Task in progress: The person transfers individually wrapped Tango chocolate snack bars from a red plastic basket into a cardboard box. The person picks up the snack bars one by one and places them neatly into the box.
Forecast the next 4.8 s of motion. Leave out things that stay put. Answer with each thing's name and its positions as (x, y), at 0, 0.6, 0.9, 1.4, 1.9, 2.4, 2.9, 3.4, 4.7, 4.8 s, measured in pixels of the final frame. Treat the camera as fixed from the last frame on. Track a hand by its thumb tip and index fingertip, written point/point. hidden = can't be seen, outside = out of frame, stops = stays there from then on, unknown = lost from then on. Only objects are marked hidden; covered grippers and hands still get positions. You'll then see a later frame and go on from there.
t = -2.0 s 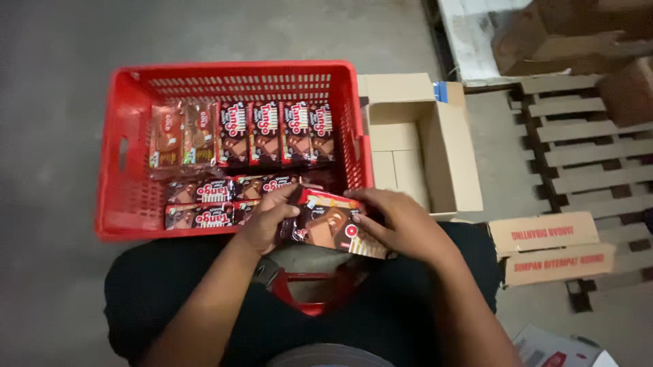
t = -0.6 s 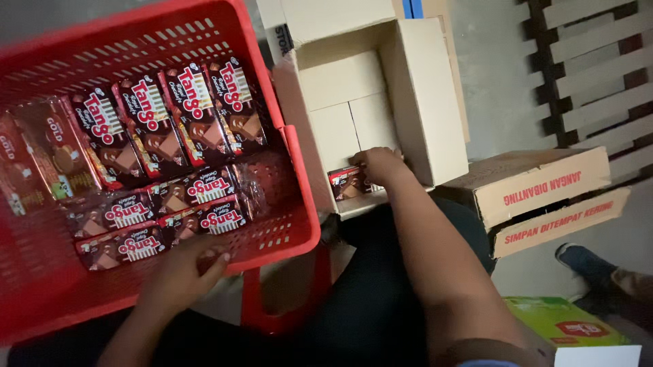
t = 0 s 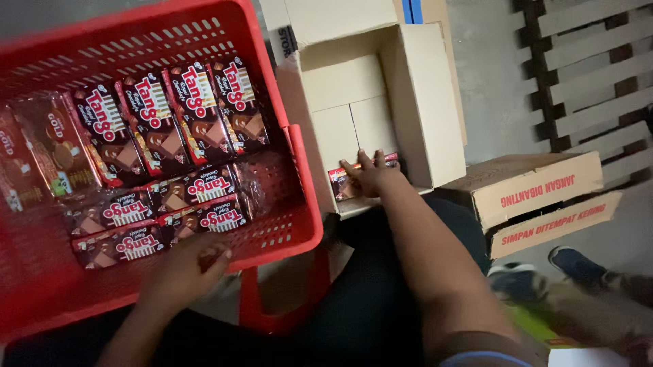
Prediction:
Tango chocolate wafer pack: (199, 114) (199, 114) (199, 114) (199, 114) (200, 107) (210, 113) (155, 164) (230, 361) (360, 146) (358, 144)
left hand: (227, 259)/(228, 257) (224, 264)/(229, 251) (214, 273)/(222, 256) (208, 144)/(172, 136) (244, 152)/(197, 135) (257, 153)/(201, 125) (159, 210)/(153, 173) outside/(222, 351) (203, 260)/(213, 249) (202, 259)/(210, 248)
right hand: (354, 194)/(343, 167) (337, 153)/(328, 142) (278, 202)/(301, 154) (284, 201)/(302, 155) (284, 203)/(306, 154) (287, 202)/(306, 155) (285, 199)/(303, 152) (246, 319)/(229, 296) (371, 145)/(363, 135) (376, 144)/(358, 134)

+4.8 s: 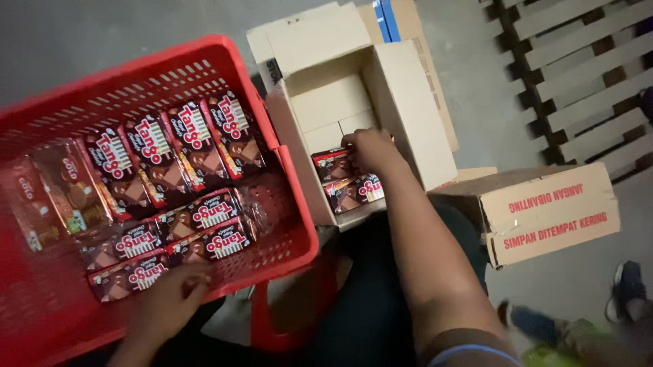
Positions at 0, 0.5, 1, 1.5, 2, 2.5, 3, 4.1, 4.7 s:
Tango chocolate wafer pack: (160, 155) (160, 155) (160, 155) (160, 155) (160, 155) (160, 155) (160, 155) (157, 160) (188, 150)
left hand: (205, 287)/(212, 275) (203, 287)/(206, 281) (203, 290)/(205, 276) (202, 292)/(208, 276) (203, 290)/(208, 281) (203, 288)/(210, 279) (197, 296)/(196, 285) (185, 186)/(139, 189) (219, 193)/(173, 183)
right hand: (364, 160)/(347, 153) (344, 162)/(334, 154) (335, 174)/(335, 155) (334, 167)/(330, 155) (320, 187)/(319, 156) (313, 152)/(306, 158) (287, 183)/(299, 173) (295, 180)/(296, 178) (280, 183)/(284, 178)

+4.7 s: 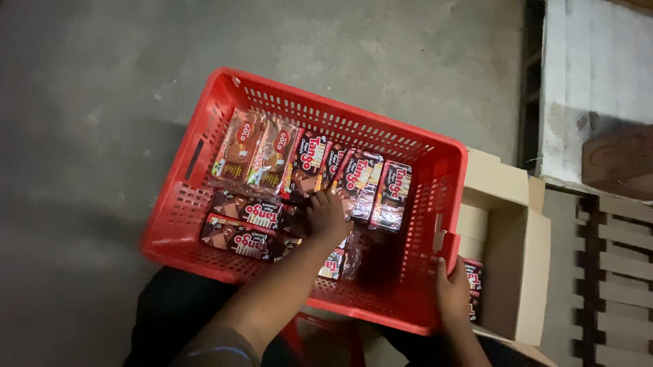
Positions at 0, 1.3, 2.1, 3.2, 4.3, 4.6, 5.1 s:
Tango chocolate wafer pack: (354, 183) outside (508, 265) (464, 243) (462, 245) (462, 242) (469, 249)
left hand: (355, 228)/(332, 198) outside/(387, 336) (312, 313)/(324, 295) (267, 317)/(284, 297) (249, 325)/(266, 298) (258, 323)/(279, 294) (306, 318)/(318, 290)
right hand: (443, 263)/(439, 259) outside (509, 275)/(498, 257) (458, 244)/(459, 228) (443, 254)/(454, 233) (440, 263)/(451, 234) (468, 256)/(452, 245)

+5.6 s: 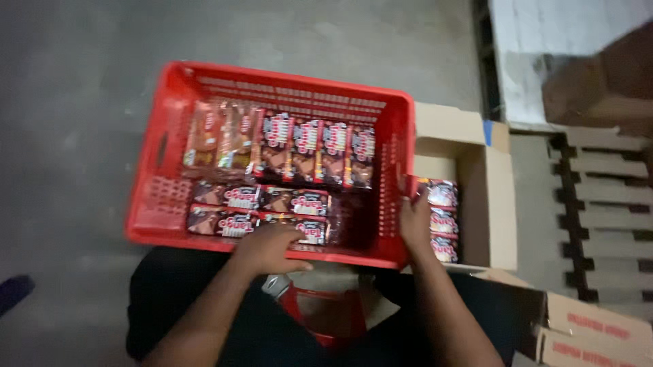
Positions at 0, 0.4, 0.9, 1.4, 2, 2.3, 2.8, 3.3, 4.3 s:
Tango chocolate wafer pack: (273, 146) (273, 146) (273, 140) (277, 141) (281, 138) (315, 214) (332, 312) (433, 290) (453, 170)
left hand: (306, 275)/(303, 246) (291, 201)/(288, 191) (295, 174)/(265, 152) (297, 178)/(277, 155) (296, 166)/(280, 152) (296, 259)/(307, 224) (321, 352)/(339, 325) (341, 306)/(360, 248) (325, 284)/(338, 258)
right hand: (405, 200)/(417, 186) (402, 207)/(412, 194) (400, 202)/(412, 193) (396, 203)/(419, 193) (392, 200)/(414, 191) (395, 202)/(415, 193) (348, 310)/(347, 272) (447, 302)/(446, 275) (461, 183)/(448, 167)

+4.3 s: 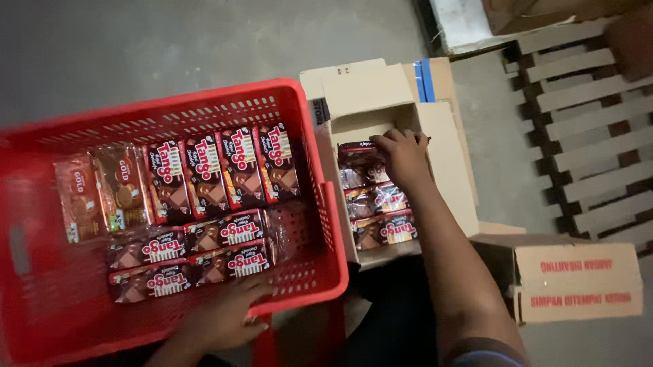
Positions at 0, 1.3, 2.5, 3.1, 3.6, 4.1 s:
Tango chocolate wafer pack: (377, 151) (363, 140) stops
left hand: (266, 331)/(275, 294) (268, 339)/(273, 305) (266, 331)/(271, 294) (270, 345)/(270, 299) (166, 250)/(198, 237) (157, 218)/(175, 225)
right hand: (392, 161)/(373, 147) (341, 173)/(344, 145) (346, 183)/(367, 158) (321, 190)/(326, 184) (318, 191)/(325, 195) (319, 192)/(322, 199)

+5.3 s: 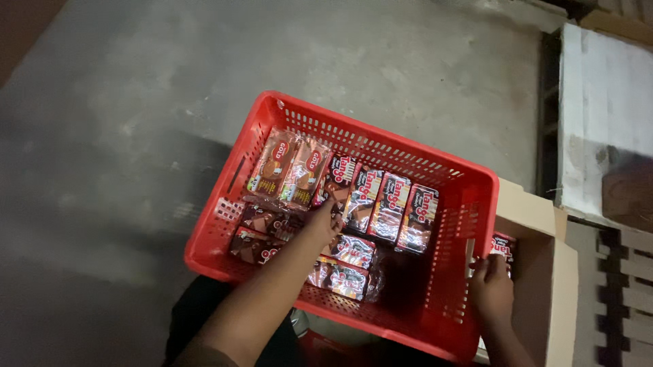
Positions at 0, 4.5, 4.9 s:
Tango chocolate wafer pack: (338, 181) (474, 328) (478, 332)
left hand: (334, 203)/(335, 211) outside outside
right hand: (487, 268)/(481, 273) (469, 324)/(456, 307) (469, 319)/(466, 309)

